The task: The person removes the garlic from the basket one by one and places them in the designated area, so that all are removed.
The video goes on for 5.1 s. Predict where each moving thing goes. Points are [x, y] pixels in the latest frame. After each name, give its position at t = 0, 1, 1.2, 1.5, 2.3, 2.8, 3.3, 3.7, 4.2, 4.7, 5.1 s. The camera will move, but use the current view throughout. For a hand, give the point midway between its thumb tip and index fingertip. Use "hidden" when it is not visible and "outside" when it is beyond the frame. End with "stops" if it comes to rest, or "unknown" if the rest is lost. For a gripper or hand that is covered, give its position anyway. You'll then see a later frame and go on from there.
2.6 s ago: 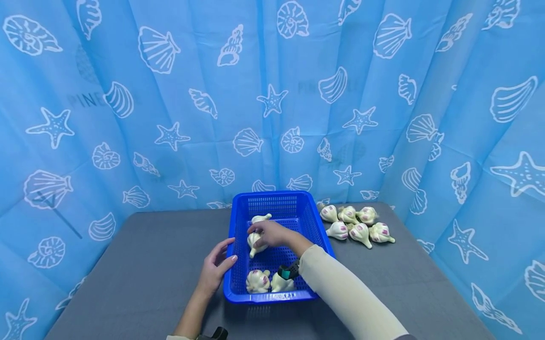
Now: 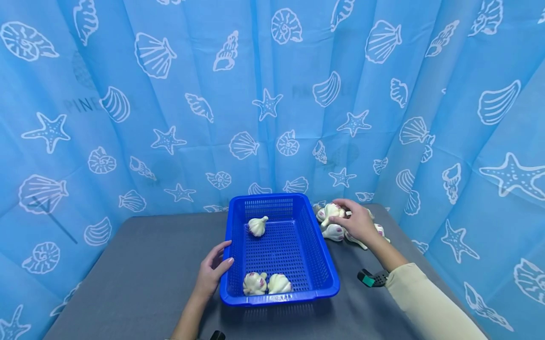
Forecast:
white garlic bulb: [333, 212] [347, 245] [348, 247] [344, 248] stops
right hand: [336, 210] [351, 241] [351, 244] [352, 246] [354, 230] [341, 213] [313, 204] [290, 204] [264, 217] [258, 223] [261, 225]

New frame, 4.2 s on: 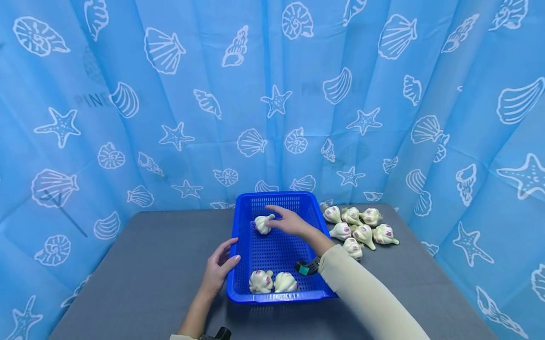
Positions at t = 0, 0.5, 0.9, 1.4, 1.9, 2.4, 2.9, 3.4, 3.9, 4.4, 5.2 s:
white garlic bulb: [263, 224] [263, 222] [266, 223] [269, 232] [274, 232] [279, 233] [283, 229] [295, 222] [319, 216] [346, 224] [373, 241]
right hand: [271, 215] [265, 221] [268, 223] [272, 231] [277, 232] [281, 232] [286, 229] [299, 220] [325, 215] [353, 223] [379, 240]

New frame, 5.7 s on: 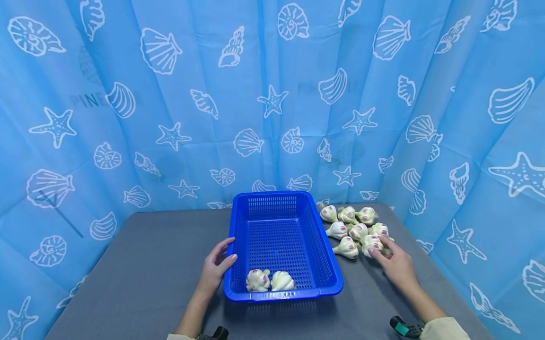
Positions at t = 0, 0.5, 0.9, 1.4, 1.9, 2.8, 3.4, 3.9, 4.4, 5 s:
right hand: [379, 243] [379, 247] [381, 244] [378, 235] [357, 225] [305, 232] [283, 250] [277, 268] [279, 283] [283, 272]

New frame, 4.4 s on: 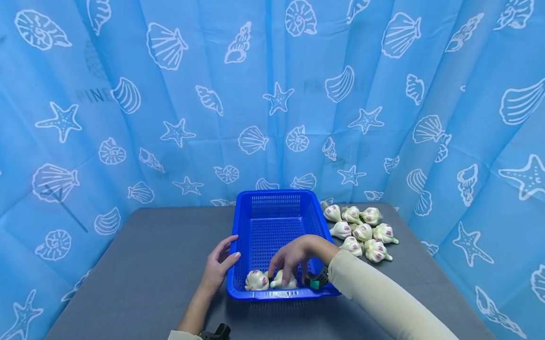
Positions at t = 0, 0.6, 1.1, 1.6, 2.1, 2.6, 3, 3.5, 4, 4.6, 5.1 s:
white garlic bulb: [284, 280] [285, 271] [291, 247] [307, 228] [328, 223] [348, 228] [364, 236] [369, 254] [367, 266] stops
right hand: [282, 282] [286, 271] [291, 248] [305, 228] [326, 220] [347, 222] [361, 233] [367, 252] [365, 263] [364, 260] [366, 253]

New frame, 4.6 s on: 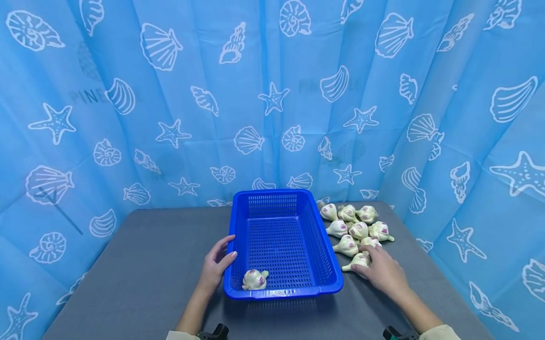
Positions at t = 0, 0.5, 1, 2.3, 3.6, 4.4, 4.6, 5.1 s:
white garlic bulb: [254, 280] [254, 280] [254, 280] [254, 280] [253, 280] [261, 272] [263, 264] [275, 247]
right hand: [361, 258] [362, 250] [343, 231] [290, 235] [252, 274] [263, 265] [266, 257] [280, 241]

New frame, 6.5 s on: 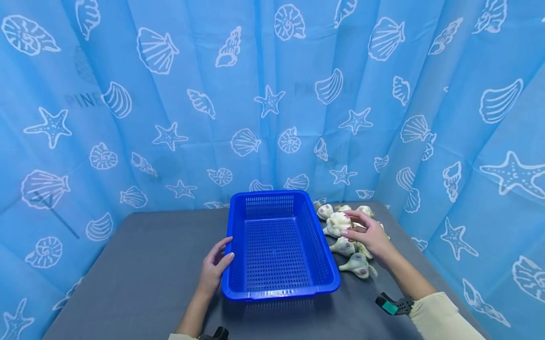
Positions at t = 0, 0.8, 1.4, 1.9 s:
white garlic bulb: [338, 224] [377, 244] [386, 259] [384, 263]
right hand: [348, 222] [388, 242] [396, 256] [395, 259]

